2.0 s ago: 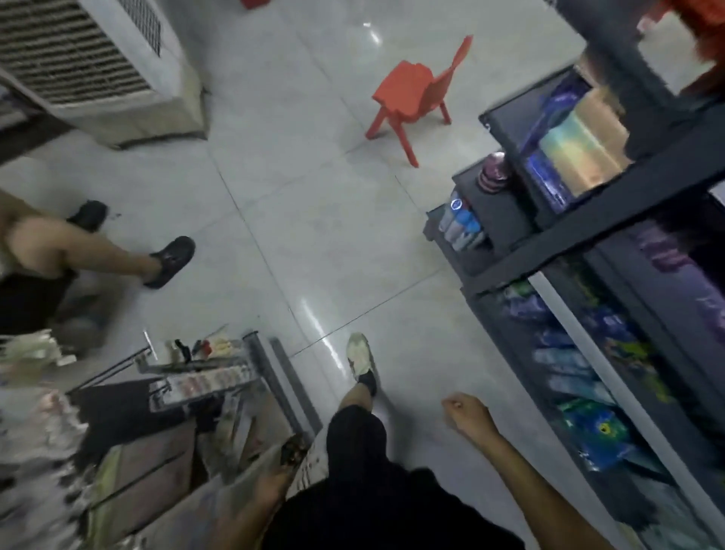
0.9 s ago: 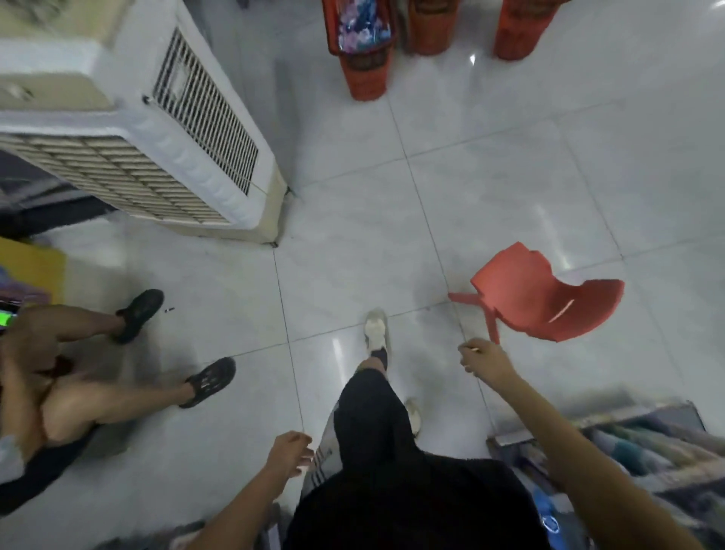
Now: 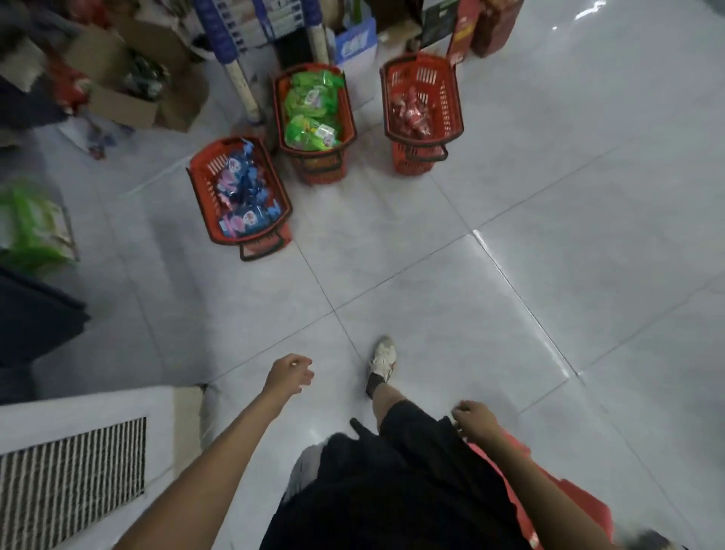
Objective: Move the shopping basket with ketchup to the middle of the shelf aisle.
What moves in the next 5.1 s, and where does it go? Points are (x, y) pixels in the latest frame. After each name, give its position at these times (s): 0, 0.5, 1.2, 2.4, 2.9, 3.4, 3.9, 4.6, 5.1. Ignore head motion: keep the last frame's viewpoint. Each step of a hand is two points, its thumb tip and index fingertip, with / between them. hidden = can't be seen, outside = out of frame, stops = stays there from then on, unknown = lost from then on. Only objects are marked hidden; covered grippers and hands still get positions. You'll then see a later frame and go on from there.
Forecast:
red shopping basket with ketchup pouches: (421, 108) (421, 108) (421, 108) (417, 113) (448, 95) (506, 74) (542, 152) (478, 407) outside
red and green ketchup pouch: hidden hidden (434, 34) (425, 75) (463, 35) (530, 6) (584, 83) (530, 400) outside
left hand: (306, 367)/(311, 369) (307, 284)/(309, 290) (390, 83)/(394, 88) (393, 105)/(383, 104) (424, 60)/(408, 61) (489, 11)/(475, 5) (582, 69)/(570, 62) (567, 392)/(577, 374) outside
right hand: (460, 421)/(457, 429) (426, 196)/(423, 203) (465, 117)/(462, 126) (447, 101)/(455, 104) (486, 73)/(495, 87) (552, 56)/(554, 79) (576, 163)/(563, 187) (449, 455)/(423, 457) outside

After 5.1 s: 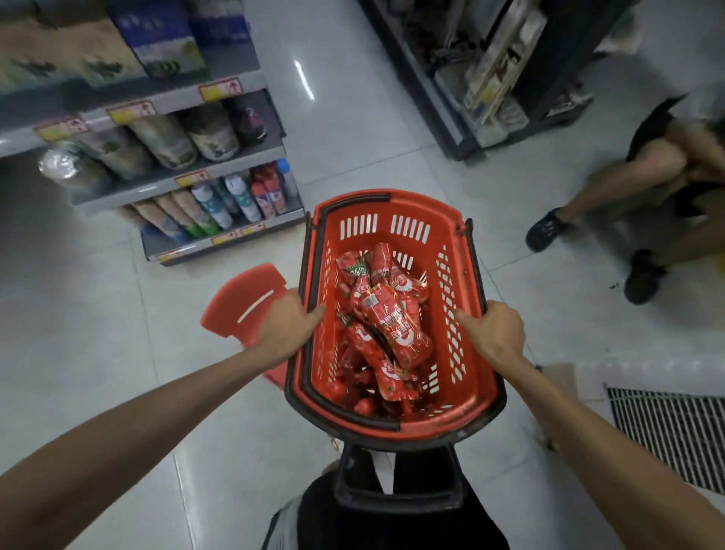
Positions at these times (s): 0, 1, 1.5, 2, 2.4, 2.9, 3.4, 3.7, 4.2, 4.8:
red shopping basket with ketchup pouches: (393, 320) (403, 80) (376, 8) outside outside outside outside outside outside outside
red and green ketchup pouch: (393, 321) (410, 14) outside outside outside outside outside outside outside outside
left hand: (331, 300)/(310, 309) (360, 38)/(349, 46) outside outside outside outside outside outside outside outside
right hand: (453, 307)/(473, 315) (443, 27)/(457, 40) outside outside outside outside outside outside outside outside

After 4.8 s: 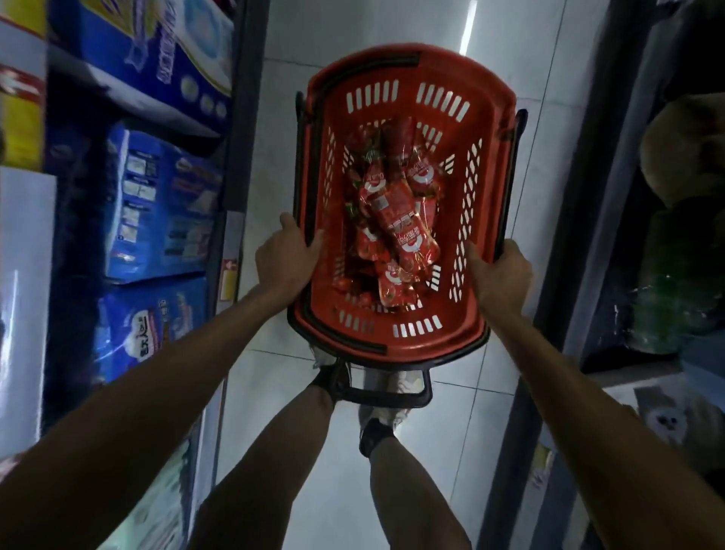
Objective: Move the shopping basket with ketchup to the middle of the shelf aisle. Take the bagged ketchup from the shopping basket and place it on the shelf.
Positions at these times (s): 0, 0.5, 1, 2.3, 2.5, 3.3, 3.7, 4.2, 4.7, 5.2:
red shopping basket with ketchup pouches: (402, 210) (403, 230) (403, 230) (403, 230) (403, 230) (403, 230) (403, 230) hidden hidden hidden
red and green ketchup pouch: (402, 227) (402, 226) (407, 223) (390, 258) (388, 264) hidden hidden hidden hidden hidden
red and green ketchup pouch: hidden hidden hidden (415, 158) (451, 140) hidden hidden hidden hidden hidden
left hand: (321, 228)/(294, 231) (321, 284)/(315, 263) (385, 237)/(409, 194) (402, 270)/(384, 242) (400, 257)/(375, 259) unknown
right hand: (466, 239)/(486, 245) (465, 284)/(476, 279) (420, 237)/(427, 210) (416, 169)/(409, 155) (443, 180)/(434, 150) unknown

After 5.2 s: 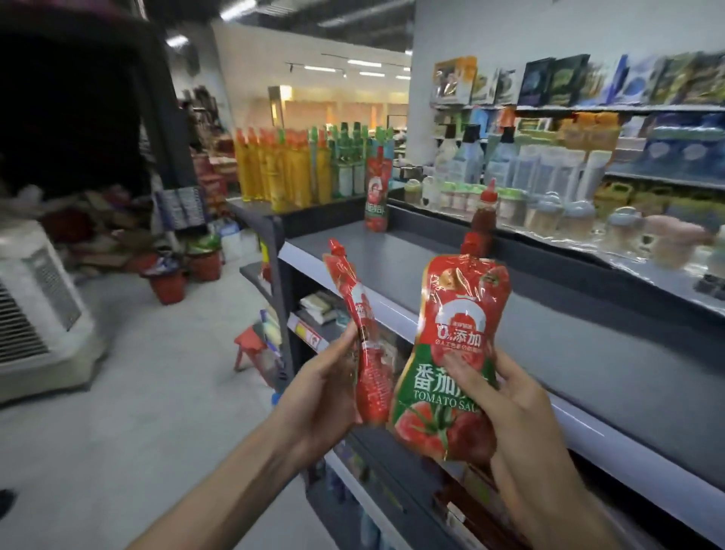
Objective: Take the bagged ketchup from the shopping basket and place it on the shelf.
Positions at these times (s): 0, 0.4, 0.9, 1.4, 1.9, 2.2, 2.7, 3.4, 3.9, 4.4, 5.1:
red and green ketchup pouch: (365, 338) (322, 268) (318, 225) (340, 199) (341, 209) (342, 210) (359, 207) (373, 198) (376, 197) (374, 197) (371, 198)
red and green ketchup pouch: (453, 354) (394, 266) (416, 224) (437, 234) (403, 215) stops
left hand: (361, 328)/(380, 336) (336, 260)/(332, 267) (313, 220)/(318, 219) (336, 198)/(339, 192) (336, 205)/(339, 195) (333, 217)/(338, 208) (339, 225)/(340, 212) (355, 213)/(349, 207) (356, 212)/(353, 208) (356, 214)/(349, 206) (350, 192)/(355, 191)
right hand: (446, 362)/(448, 346) (370, 277)/(383, 260) (369, 233)/(387, 218) (400, 247)/(416, 227) (355, 233)/(361, 212) (324, 226)/(344, 211) (337, 232)/(354, 221) (356, 225)/(370, 222) (360, 229)/(371, 222) (363, 223)/(370, 219) (372, 193)/(370, 193)

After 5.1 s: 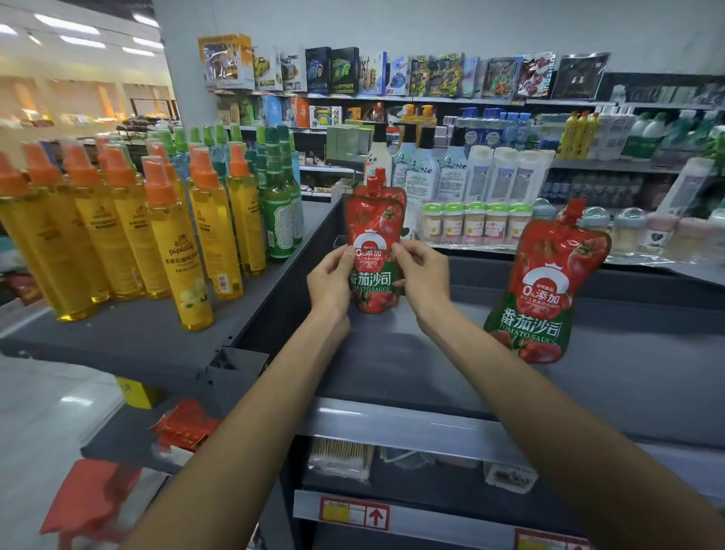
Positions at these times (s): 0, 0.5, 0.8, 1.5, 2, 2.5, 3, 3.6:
red and green ketchup pouch: (546, 288) (546, 288) (546, 288) (509, 277) (444, 248) (437, 245) (431, 244) (431, 241)
left hand: (353, 250)/(355, 246) (349, 260)/(337, 255) (440, 293)/(437, 287) (499, 309)/(486, 282) (444, 332)/(438, 313) (438, 329)/(433, 310) (441, 337)/(438, 320) (441, 337)/(439, 319)
right hand: (396, 246)/(391, 246) (404, 273)/(404, 254) (486, 337)/(487, 318) (492, 331)/(504, 298) (431, 292)/(443, 269) (433, 295)/(450, 271) (445, 292)/(446, 274) (424, 292)/(442, 272)

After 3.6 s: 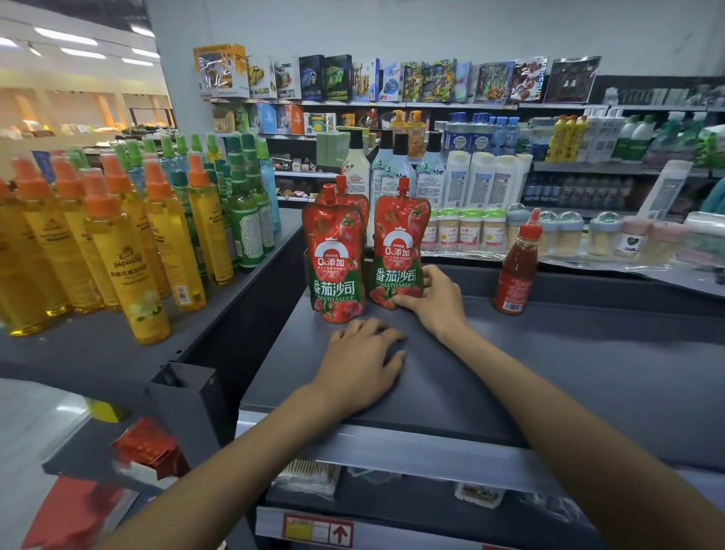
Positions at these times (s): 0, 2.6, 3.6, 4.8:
left hand: (403, 348)/(404, 329) outside outside outside

